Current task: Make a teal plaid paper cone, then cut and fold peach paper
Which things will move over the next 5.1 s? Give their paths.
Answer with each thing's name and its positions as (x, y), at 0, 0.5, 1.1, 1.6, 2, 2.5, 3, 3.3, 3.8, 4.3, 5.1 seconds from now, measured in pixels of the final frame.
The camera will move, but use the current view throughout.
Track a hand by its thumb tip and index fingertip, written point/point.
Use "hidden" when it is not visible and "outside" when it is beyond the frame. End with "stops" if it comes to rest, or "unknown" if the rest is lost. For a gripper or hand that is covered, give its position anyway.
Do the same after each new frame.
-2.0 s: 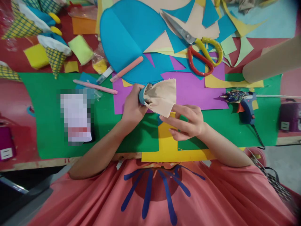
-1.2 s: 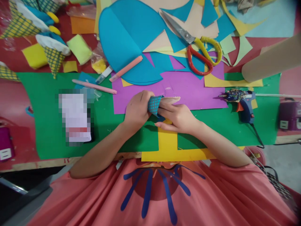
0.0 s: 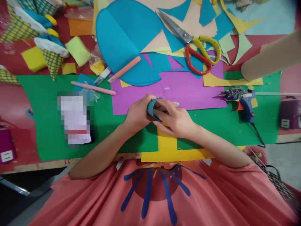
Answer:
teal plaid paper cone: (151, 109) (151, 109) (147, 104) (149, 104) (152, 105) (151, 106) (152, 107) (153, 107) (149, 107) (150, 105) (152, 106)
crumpled beige tissue sheet: (168, 104) (165, 101) (156, 96) (158, 100) (151, 101) (153, 106) (151, 106) (150, 106) (148, 107) (151, 109) hidden
left hand: (160, 108)/(154, 104) (161, 110)/(152, 104) (155, 108)/(150, 95) (157, 106)/(148, 97) (159, 108)/(152, 95) (155, 108)/(155, 97) (155, 109)/(156, 98) (153, 109)/(157, 99) (155, 107)/(148, 99) (154, 107)/(150, 99) (153, 107)/(154, 98)
right hand: (154, 122)/(147, 110) (155, 123)/(148, 111) (159, 119)/(152, 109) (156, 118)/(149, 105) (170, 112)/(161, 103) (159, 121)/(150, 106) (155, 121)/(146, 107) (155, 121)/(150, 111) (156, 120)/(146, 110) (157, 118)/(148, 110) (157, 119)/(150, 113)

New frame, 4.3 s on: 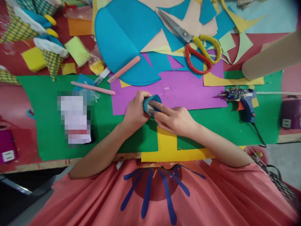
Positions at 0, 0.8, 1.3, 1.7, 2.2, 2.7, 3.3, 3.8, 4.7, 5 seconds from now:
teal plaid paper cone: (150, 105) (152, 106) (153, 107) (150, 107) (152, 104) (150, 106) (152, 108) (154, 108) (151, 106) (154, 109)
crumpled beige tissue sheet: (150, 109) hidden hidden (152, 104) (152, 102) (151, 106) hidden hidden hidden hidden
left hand: (154, 107)/(149, 99) (153, 107)/(153, 98) (155, 106)/(157, 98) (153, 105)/(149, 101) (153, 108)/(155, 98) (153, 109)/(150, 104) (153, 107)/(152, 102) (154, 107)/(155, 100) (152, 108)/(152, 98) (154, 109)/(155, 100)

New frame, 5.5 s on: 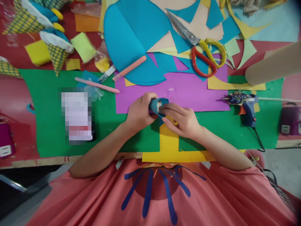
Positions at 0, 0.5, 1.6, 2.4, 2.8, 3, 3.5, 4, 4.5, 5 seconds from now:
crumpled beige tissue sheet: (159, 106) hidden hidden hidden hidden hidden hidden hidden (153, 108) (155, 104)
left hand: (157, 110)/(155, 99) (155, 109)/(156, 102) (156, 106)/(155, 102) (156, 109)/(157, 103) (155, 109)/(157, 104) (155, 109)/(157, 103) (156, 110)/(158, 105) (157, 109)/(158, 100) (157, 108)/(157, 102) (159, 108)/(157, 98)
right hand: (163, 118)/(159, 113) (159, 123)/(154, 115) (158, 122)/(154, 113) (159, 121)/(152, 110) (159, 121)/(152, 112) (159, 121)/(152, 111) (159, 120)/(152, 111) (161, 118)/(150, 108) (161, 120)/(151, 110) (162, 119)/(154, 109)

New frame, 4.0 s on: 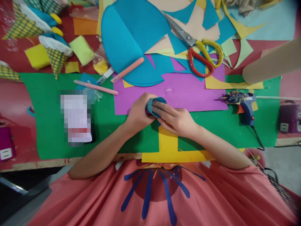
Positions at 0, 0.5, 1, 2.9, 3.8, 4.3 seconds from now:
teal plaid paper cone: (152, 107) (152, 108) (153, 106) (141, 84) (121, 99) (121, 99)
beige tissue roll: (275, 62) (275, 62) (275, 62) (255, 63) (194, 116) (200, 111)
left hand: (155, 109)/(156, 101) (156, 109)/(155, 103) (158, 109)/(155, 99) (139, 89)/(140, 75) (164, 104)/(158, 107) (137, 107)/(137, 105)
right hand: (159, 118)/(149, 109) (159, 121)/(149, 111) (160, 119)/(153, 110) (259, 75)/(267, 58) (204, 97)/(175, 103) (215, 106)/(190, 105)

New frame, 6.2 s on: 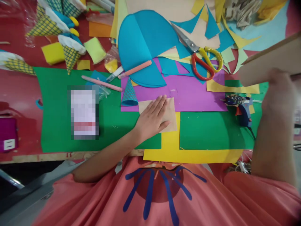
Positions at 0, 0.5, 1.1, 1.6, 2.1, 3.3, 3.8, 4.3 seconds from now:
teal plaid paper cone: (129, 94) (129, 94) (142, 96) (162, 99) (161, 102) (168, 104) stops
beige tissue roll: (235, 96) (266, 56) stops
square beige tissue sheet: (160, 115) (158, 116) (177, 104) (184, 91) (177, 96) (177, 98) (176, 94) (173, 96)
left hand: (169, 120)/(168, 100) (125, 101)/(141, 91) (140, 101)/(144, 86) (160, 106)/(159, 93) (160, 108)/(159, 95) (161, 108)/(165, 97) stops

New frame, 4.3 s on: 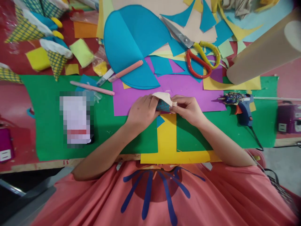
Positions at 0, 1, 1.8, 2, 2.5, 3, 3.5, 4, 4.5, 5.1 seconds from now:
square beige tissue sheet: (166, 99) (166, 97) (168, 97) (167, 97) (168, 99) (168, 97) (168, 95) (172, 94) (174, 97) (173, 99)
left hand: (156, 109)/(159, 99) (164, 110)/(160, 92) (159, 109)/(159, 96) (159, 109)/(158, 95) (158, 109)/(159, 95) (158, 106)/(158, 94) (158, 108)/(159, 94) (158, 109)/(161, 91) (158, 106)/(164, 91) (154, 104)/(162, 90)
right hand: (168, 108)/(170, 110) (166, 105)/(169, 109) (166, 107)/(168, 114) (167, 106)/(167, 116) (162, 112)/(171, 116) (163, 109)/(167, 116) (163, 110)/(163, 109) (166, 103)/(169, 106) (164, 104)/(171, 105) (171, 103)/(173, 115)

